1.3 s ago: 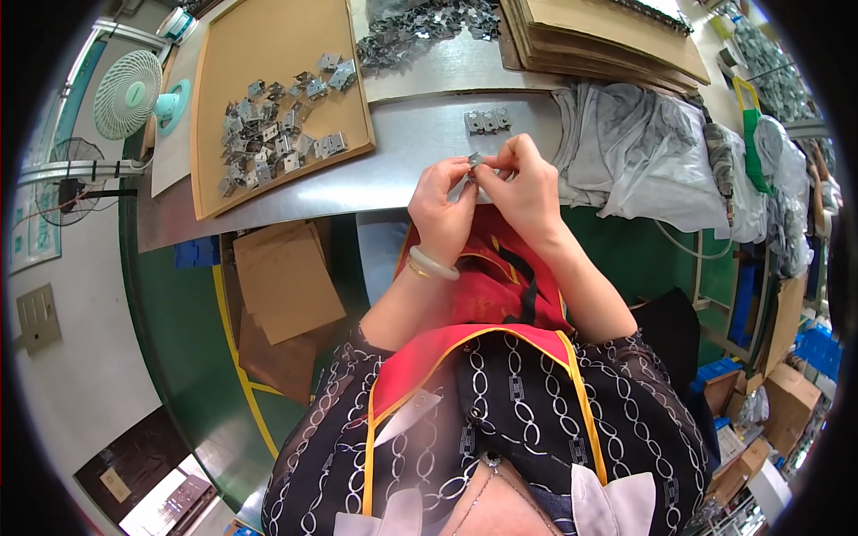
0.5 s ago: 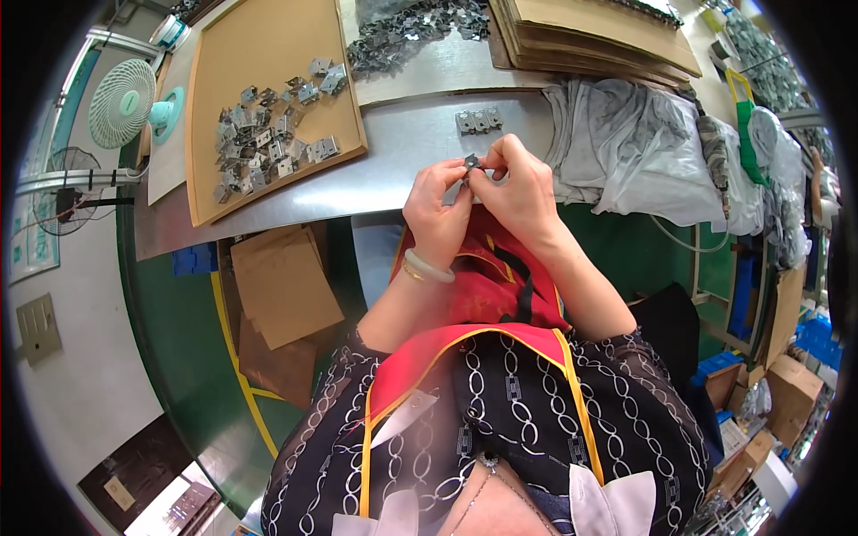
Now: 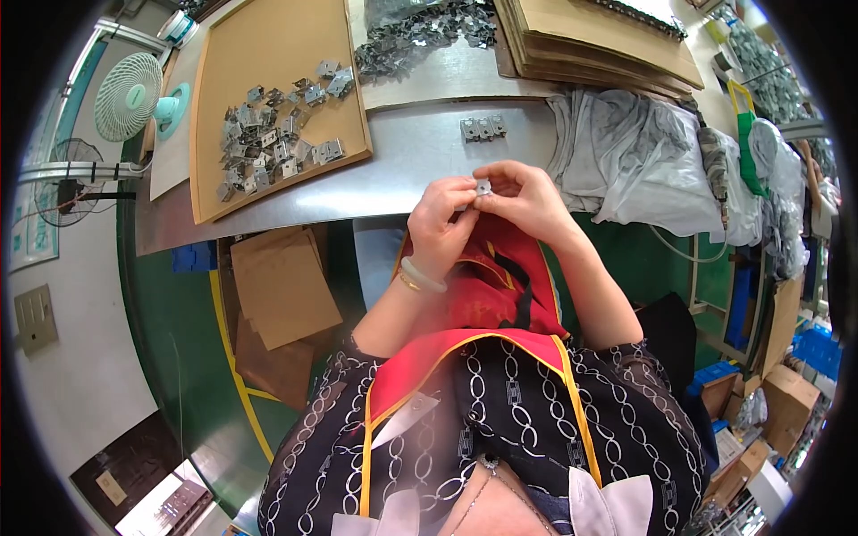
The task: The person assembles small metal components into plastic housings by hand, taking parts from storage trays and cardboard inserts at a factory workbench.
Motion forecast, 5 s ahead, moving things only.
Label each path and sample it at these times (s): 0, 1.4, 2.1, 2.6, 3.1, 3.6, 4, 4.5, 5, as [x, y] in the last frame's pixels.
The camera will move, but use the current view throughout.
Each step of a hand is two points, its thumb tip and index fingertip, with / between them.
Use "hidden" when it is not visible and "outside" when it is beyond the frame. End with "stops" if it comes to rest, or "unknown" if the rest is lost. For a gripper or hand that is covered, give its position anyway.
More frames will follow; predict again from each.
folded metal bracket: [483, 188] [466, 197] [441, 125] [466, 136] stops
small flat metal clip: hidden hidden hidden hidden [408, 60] [452, 85] [445, 144] [462, 153] [468, 162]
left hand: [475, 203]/[471, 193] [460, 211]/[456, 192] [451, 132]/[438, 116] [474, 149]/[473, 116] [441, 141]/[427, 110] [413, 102]/[414, 92] [434, 146]/[439, 150] [452, 164]/[450, 166] [462, 167]/[459, 170]
right hand: [479, 198]/[480, 173] [486, 211]/[482, 162] [493, 142]/[498, 108] [495, 133]/[505, 104] [416, 56]/[412, 53] [446, 74]/[443, 68] [456, 131]/[467, 125] [477, 153]/[469, 133] [480, 168]/[485, 165]

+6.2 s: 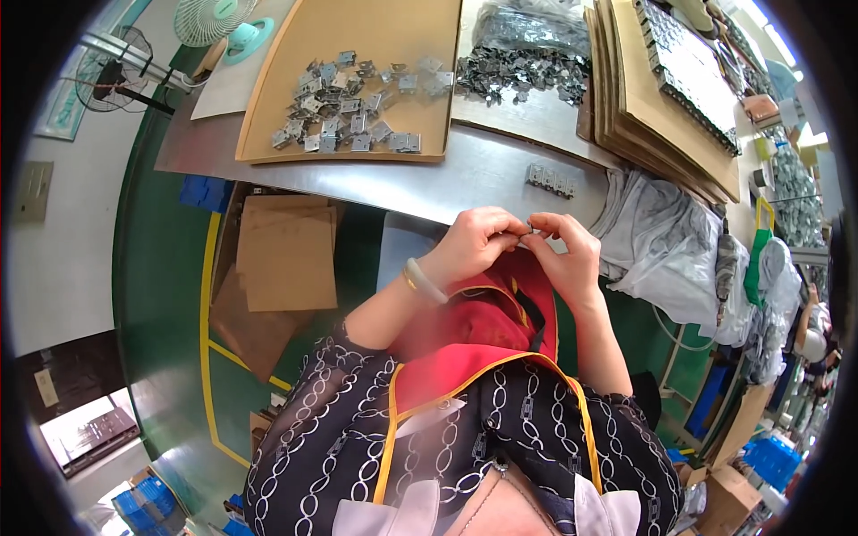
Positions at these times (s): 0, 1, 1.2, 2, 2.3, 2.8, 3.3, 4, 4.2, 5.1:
folded metal bracket: [408, 83] [389, 89] [462, 126] [524, 219] [526, 216] [539, 213] [536, 213] [539, 215] [541, 225] [529, 223]
small flat metal clip: [527, 234] [546, 228] [545, 219] [532, 209] [531, 206] [536, 206] [533, 205] [531, 210] hidden hidden
left hand: [512, 233]/[522, 226] [378, 77]/[397, 75] [449, 120]/[455, 107] [515, 225]/[521, 207] [519, 221]/[523, 206] [522, 221]/[526, 209] [520, 220]/[523, 207] [516, 223]/[524, 212] [518, 232]/[529, 225] [512, 225]/[529, 215]
right hand: [530, 235]/[539, 218] [551, 228]/[568, 214] [551, 221]/[567, 209] [533, 214]/[560, 206] [531, 215]/[557, 207] [531, 214]/[553, 210] [536, 214]/[555, 210] [527, 217]/[548, 204] [523, 230]/[533, 206] [551, 234]/[556, 202]

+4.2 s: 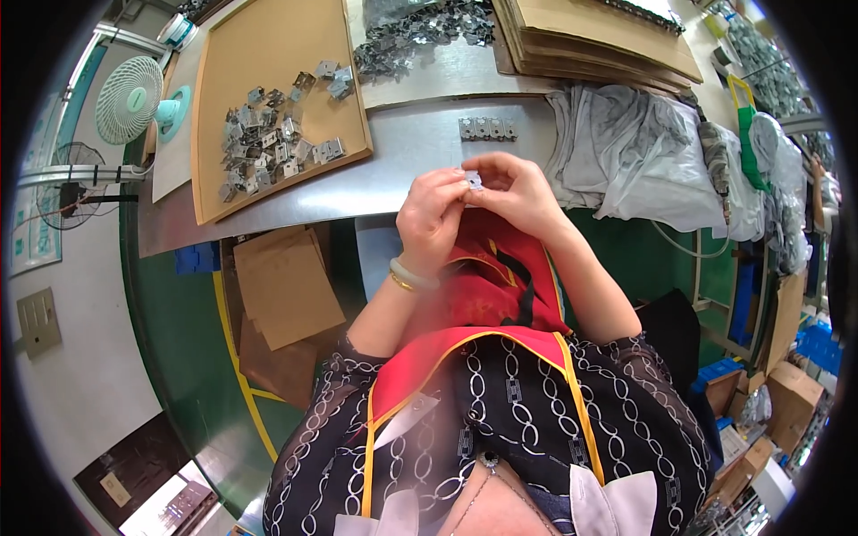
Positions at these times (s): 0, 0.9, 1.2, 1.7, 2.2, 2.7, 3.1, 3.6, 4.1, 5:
folded metal bracket: [473, 181] [462, 184] [441, 123] [463, 133] stops
small flat metal clip: hidden hidden hidden hidden [427, 50] [453, 136] [462, 156] [474, 174] [484, 181] [488, 172]
left hand: [462, 195]/[466, 184] [457, 190]/[469, 174] [452, 130]/[440, 116] [478, 152]/[470, 119] [448, 156]/[429, 120] [449, 145]/[445, 141] [450, 165]/[451, 162] [466, 181]/[464, 179] [475, 188]/[469, 185] [476, 186]/[476, 178]
right hand: [469, 191]/[472, 163] [503, 184]/[498, 150] [514, 135]/[522, 119] [511, 139]/[512, 110] [422, 62]/[429, 53] [461, 133]/[457, 122] [477, 152]/[466, 147] [485, 173]/[490, 165] [497, 180]/[503, 177] [501, 164]/[500, 145]

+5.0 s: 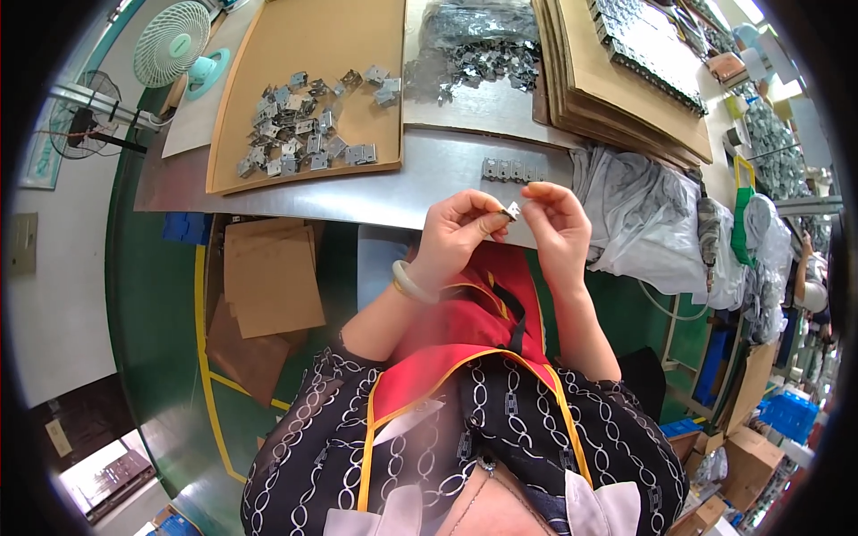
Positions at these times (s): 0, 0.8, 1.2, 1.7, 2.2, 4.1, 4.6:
folded metal bracket: [385, 96] [384, 97] [380, 97] [471, 193] [493, 212] [511, 245] [504, 239]
left hand: [499, 221]/[502, 213] [390, 104]/[387, 87] [377, 99]/[379, 94] [473, 202]/[473, 181] [491, 220]/[492, 199] [492, 257]/[507, 246] [480, 249]/[499, 239]
right hand: [525, 206]/[527, 188] [511, 217]/[528, 203] [530, 214]/[549, 204] [526, 194]/[547, 186] [506, 207]/[534, 199] [499, 247]/[502, 229] [490, 248]/[493, 226]

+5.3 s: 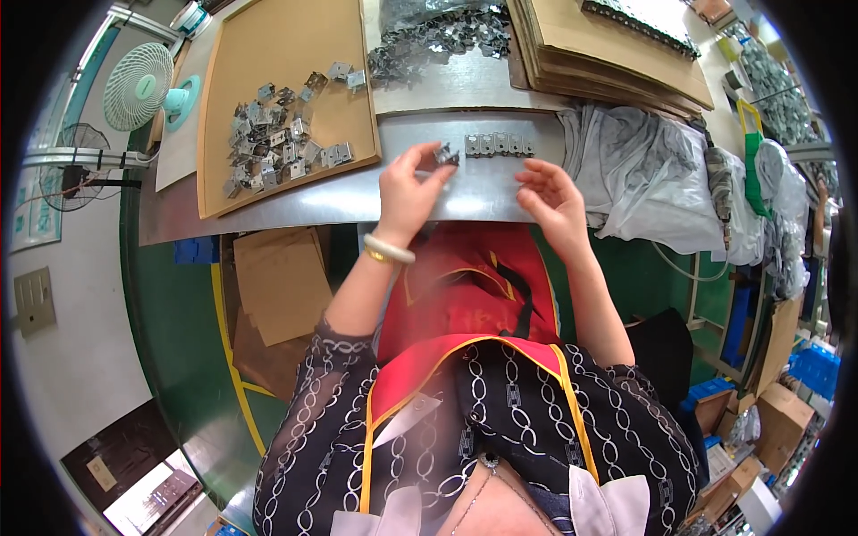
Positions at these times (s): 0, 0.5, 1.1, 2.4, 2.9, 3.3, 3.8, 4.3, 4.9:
folded metal bracket: [446, 155] [467, 145] stops
folded metal bracket: [355, 79] [355, 79] [355, 79] [355, 79] [355, 79] [360, 84] [397, 105] [448, 137] [476, 175]
small flat metal clip: hidden hidden [413, 70] [457, 174] [472, 200] [485, 196] [487, 198] [514, 162] [485, 165]
left hand: [452, 169]/[440, 148] [478, 164]/[471, 134] [458, 173]/[438, 129] [447, 185]/[451, 175] [389, 132]/[393, 123] [352, 89]/[362, 78] [347, 119]/[347, 108] [447, 152]/[438, 131] [478, 181]/[474, 165]
right hand: [521, 193]/[525, 160] [525, 159]/[535, 130] [420, 74]/[417, 64] [466, 181]/[467, 162] [477, 198]/[490, 180] [490, 195]/[508, 176] [495, 197]/[513, 178] [518, 162]/[538, 149] [489, 170]/[512, 157]

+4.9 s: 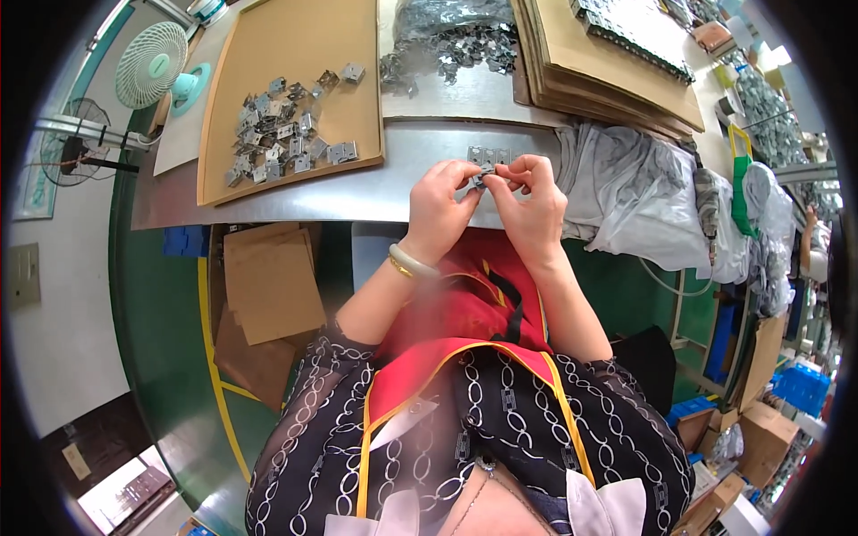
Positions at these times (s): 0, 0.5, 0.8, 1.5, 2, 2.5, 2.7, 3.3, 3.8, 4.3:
folded metal bracket: [479, 180] [485, 179] [485, 181] [493, 217] [476, 208] [455, 146] [448, 140] [462, 157] stops
small flat metal clip: hidden hidden hidden hidden hidden [445, 71] [453, 64] [458, 182] [466, 207] [476, 201]
left hand: [480, 186]/[477, 170] [482, 188]/[481, 172] [483, 192]/[481, 176] [482, 230]/[488, 219] [463, 216]/[470, 199] [468, 149]/[456, 142] [454, 141]/[444, 133] [447, 185]/[451, 175] [415, 182]/[421, 172] [338, 80]/[331, 69]
right hand: [491, 176]/[515, 164] [492, 178]/[512, 165] [492, 181]/[506, 169] [487, 223]/[490, 206] [485, 224]/[479, 177] [436, 79]/[448, 70] [446, 77]/[456, 74] [468, 182]/[467, 158] [472, 206]/[482, 187] [485, 199]/[502, 180]

